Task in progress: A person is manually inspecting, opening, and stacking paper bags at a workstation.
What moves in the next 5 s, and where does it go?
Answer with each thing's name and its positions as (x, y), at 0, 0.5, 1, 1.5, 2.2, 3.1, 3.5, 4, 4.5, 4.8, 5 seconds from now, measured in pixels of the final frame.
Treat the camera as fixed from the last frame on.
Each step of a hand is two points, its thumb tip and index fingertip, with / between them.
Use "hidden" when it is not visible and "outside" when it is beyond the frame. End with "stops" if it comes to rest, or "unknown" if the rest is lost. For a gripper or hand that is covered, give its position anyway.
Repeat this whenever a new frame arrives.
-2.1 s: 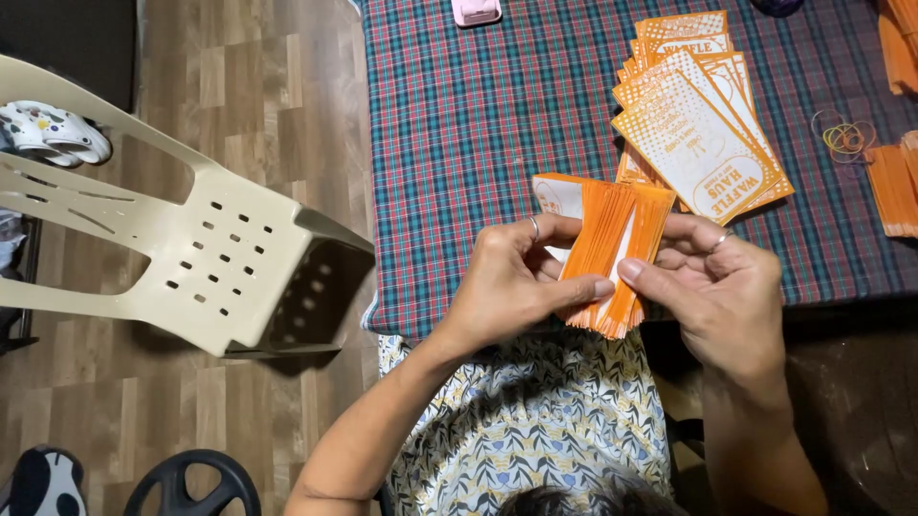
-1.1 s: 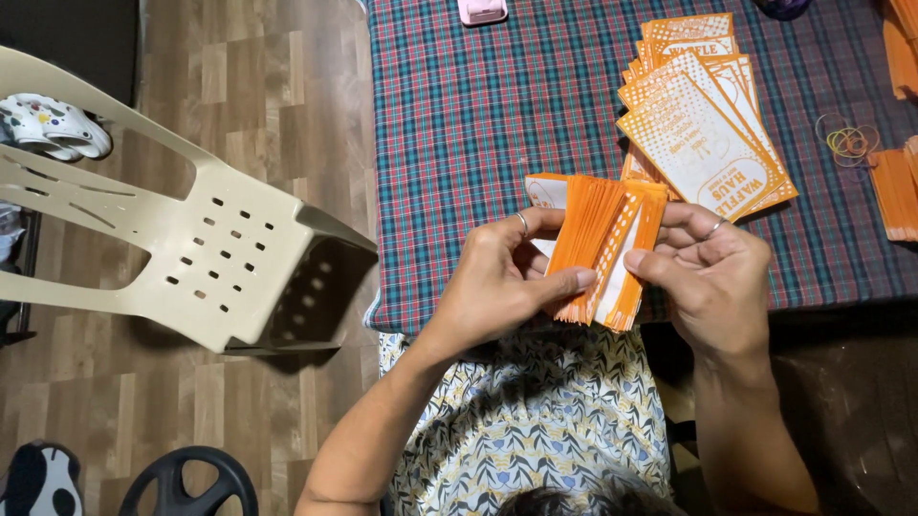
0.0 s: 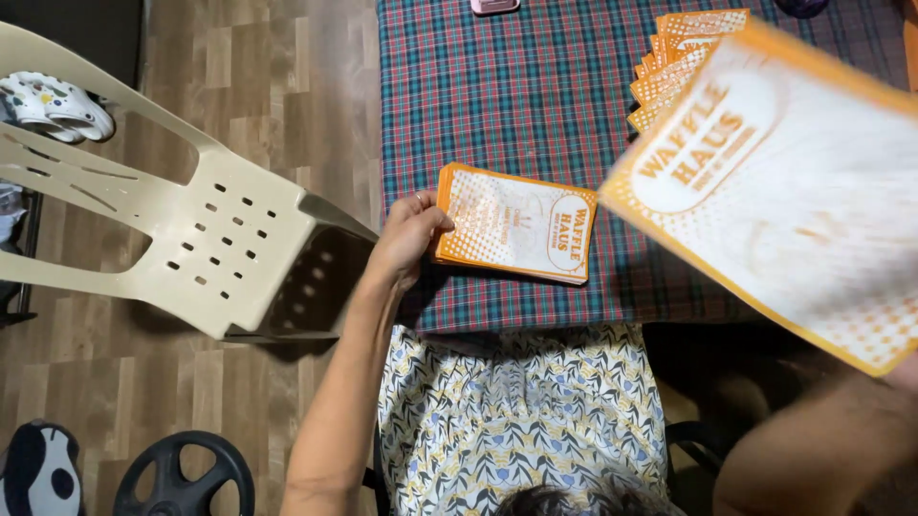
thick stack of orange and white paper bags: (516, 224) (511, 227) (566, 162) (600, 208) (583, 238) (599, 226) (593, 233) (615, 214) (603, 219) (607, 205) (590, 204)
left hand: (450, 220)/(459, 204) (452, 193)/(466, 197) (508, 214)/(480, 188) (560, 274)/(492, 176) (585, 273)/(503, 185) (582, 249)/(548, 211) (583, 255)/(525, 185) (581, 250)/(553, 196) (598, 269)/(554, 186) (590, 247)/(563, 196) (583, 244)/(553, 192)

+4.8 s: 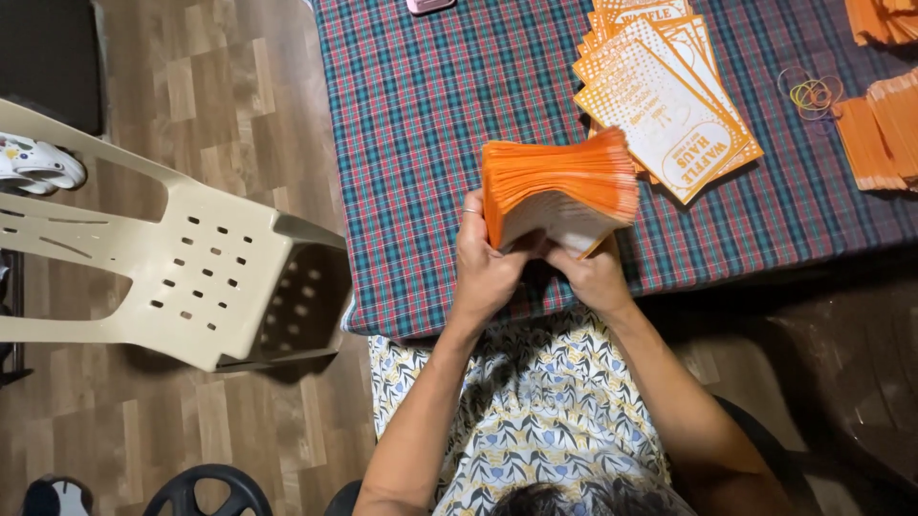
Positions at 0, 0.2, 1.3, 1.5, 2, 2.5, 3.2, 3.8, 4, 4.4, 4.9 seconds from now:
thick stack of orange and white paper bags: (558, 193) (540, 194) (510, 228) (512, 237) (515, 229) (533, 254) (556, 324) (579, 274) (583, 273) (561, 262) (492, 249)
left hand: (544, 237)/(510, 190) (536, 236)/(499, 188) (485, 258)/(447, 207) (494, 259)/(444, 190) (479, 240)/(444, 202) (475, 261)/(459, 231) (539, 359)/(535, 289) (564, 289)/(553, 269) (549, 272)/(545, 252) (521, 257)/(517, 241) (457, 253)/(452, 241)
right hand: (536, 242)/(537, 247) (528, 251)/(543, 220) (541, 242)/(565, 195) (525, 264)/(558, 176) (568, 241)/(574, 215) (584, 262)/(598, 221) (603, 310)/(593, 287) (604, 280)/(631, 205) (615, 254)/(682, 191) (671, 210)/(705, 159) (807, 94)/(818, 98)

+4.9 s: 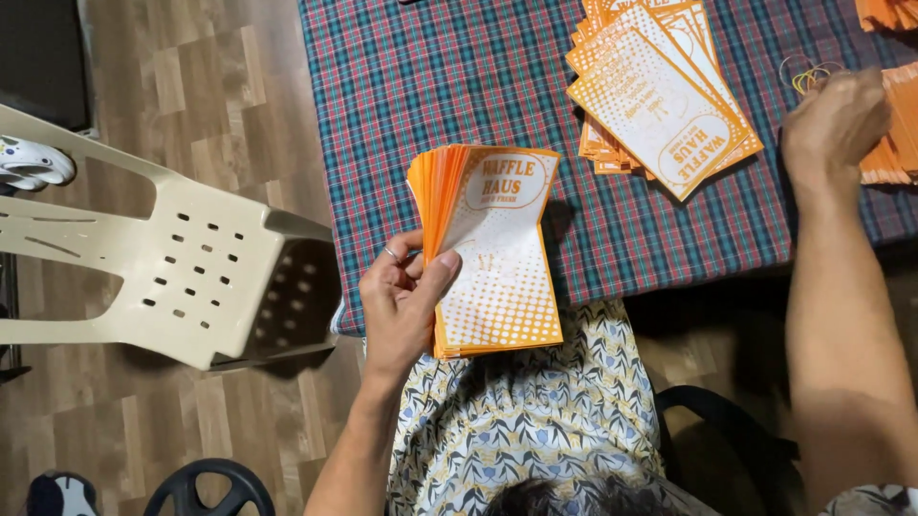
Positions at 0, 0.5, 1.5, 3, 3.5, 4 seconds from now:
thick stack of orange and white paper bags: (488, 251) (489, 248) (533, 293) (535, 325) (549, 286) (559, 289)
thin rubber band: hidden (856, 49) (537, 248) (548, 307) (508, 314) (543, 285)
left hand: (451, 256)/(447, 242) (455, 257)/(451, 236) (531, 301)/(530, 280) (511, 372)/(522, 387) (505, 332)/(496, 339) (509, 291)/(469, 286)
right hand: (818, 80)/(829, 85) (892, 48)/(880, 57) (544, 305)/(512, 245) (589, 339)/(560, 263) (595, 311)/(589, 185) (581, 282)/(620, 187)

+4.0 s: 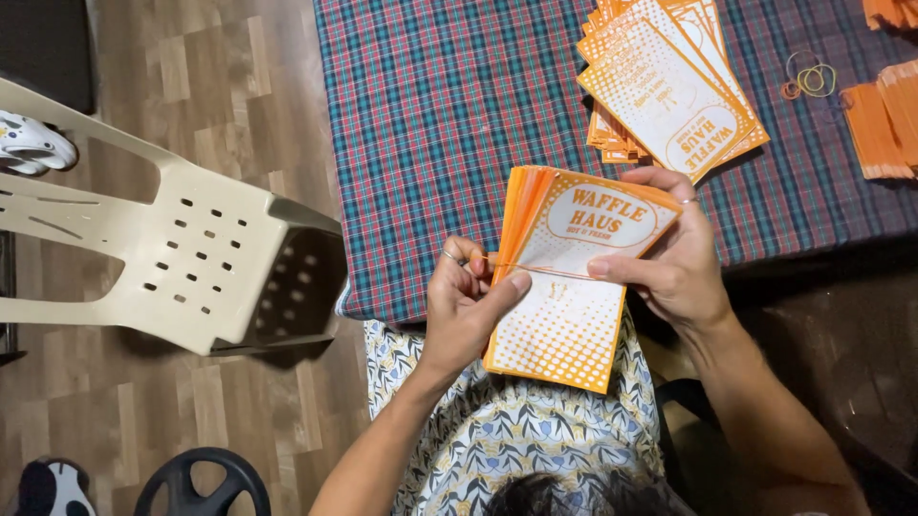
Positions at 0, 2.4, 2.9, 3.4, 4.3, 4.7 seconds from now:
Waffle Haus paper bag: (664, 105) (664, 105) (663, 111) (647, 113) (513, 237) (507, 234)
left hand: (519, 277)/(479, 273) (485, 252)/(468, 237) (490, 255)/(479, 243) (481, 247)/(476, 238) (461, 243)/(443, 226) (442, 235)/(424, 220)
right hand: (590, 270)/(631, 177) outside (671, 155)/(722, 99) (700, 126)/(720, 118) (631, 155)/(658, 132) (708, 125)/(701, 113)

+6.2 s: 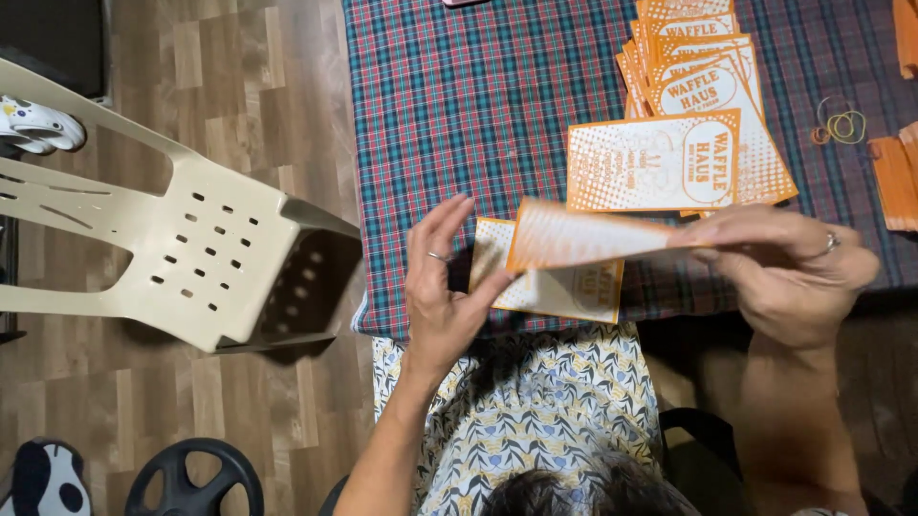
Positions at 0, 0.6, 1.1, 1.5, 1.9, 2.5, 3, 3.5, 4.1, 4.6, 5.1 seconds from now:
Waffle Haus paper bag: (653, 162) (653, 162) (648, 162) (708, 92) (713, 128) stops
Waffle Haus paper bag: (595, 236) (575, 303) (505, 307) (523, 294) (545, 283) (582, 257) (538, 253) (492, 213) hidden hidden hidden
Waffle Haus paper bag: hidden hidden hidden hidden hidden hidden hidden hidden (489, 295) (543, 272) hidden
Waffle Haus paper bag: hidden hidden hidden hidden hidden (401, 296) (267, 269) (522, 306) (623, 287) (755, 290) (575, 288)
left hand: (513, 263)/(468, 204) (528, 297)/(511, 309) (456, 296)/(441, 289) (480, 293)/(465, 280) (505, 283)/(489, 272) (327, 295)/(332, 331) (288, 310)/(278, 297) (489, 299)/(469, 288) (462, 268)/(459, 304) (491, 258)/(502, 241) (514, 282)/(513, 270)
right hand: (699, 242)/(712, 234) (656, 225)/(656, 207) (654, 163)/(657, 109) (757, 92)/(768, 75) (653, 227)/(644, 215) (656, 212)/(679, 204) (614, 248)/(611, 264) (609, 274)/(604, 243) (695, 267)/(721, 256) (782, 279)/(790, 263) (641, 267)/(653, 253)

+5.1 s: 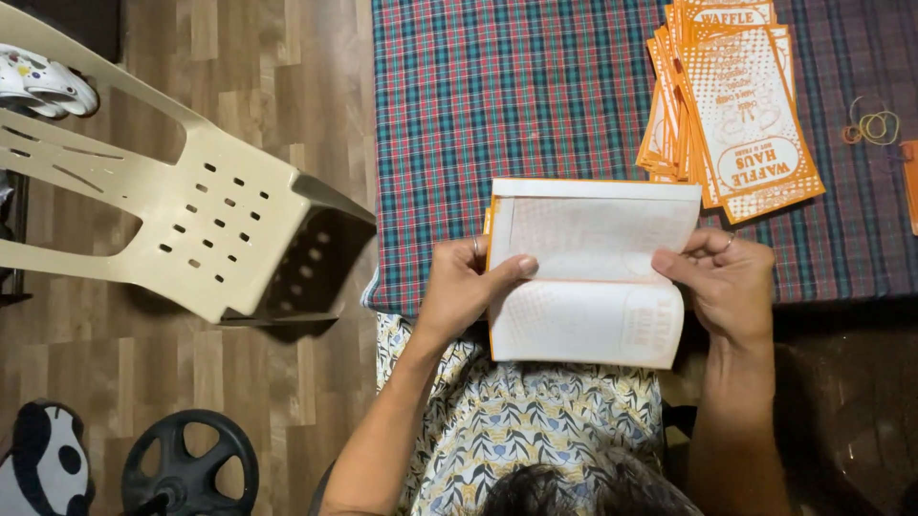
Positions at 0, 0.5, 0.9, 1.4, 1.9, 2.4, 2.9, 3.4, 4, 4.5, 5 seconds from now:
Waffle Haus paper bag: (747, 123) (747, 123) (747, 123) (747, 123) (747, 123) (722, 124) (597, 248) (590, 262) (578, 283) (581, 269) (564, 253)
Waffle Haus paper bag: (591, 275) (589, 274) (564, 249) hidden hidden hidden hidden hidden hidden hidden hidden
Waffle Haus paper bag: hidden (459, 278) (295, 245) (558, 273) (569, 256) (558, 270) (558, 270) (558, 270) hidden hidden hidden
Waffle Haus paper bag: hidden hidden hidden hidden hidden hidden (598, 257) (582, 290) (582, 288) (640, 275) (804, 303)
left hand: (532, 264)/(530, 253) (443, 253)/(449, 264) (244, 270)/(250, 278) (484, 243)/(476, 248) (491, 232)/(505, 234) (494, 235)/(502, 220) (488, 230)/(496, 190) (523, 273)/(526, 264) (526, 264)/(510, 270) (505, 226)/(481, 265) (502, 230)/(517, 222)
right hand: (658, 259)/(670, 246) (654, 241)/(660, 221) (624, 255)/(625, 243) (630, 284)/(627, 248) (656, 241)/(624, 243) (747, 193)/(739, 170) (705, 232)/(708, 231) (709, 292)/(696, 214) (644, 263)/(663, 239) (709, 248)/(741, 237) (897, 296)/(902, 257)

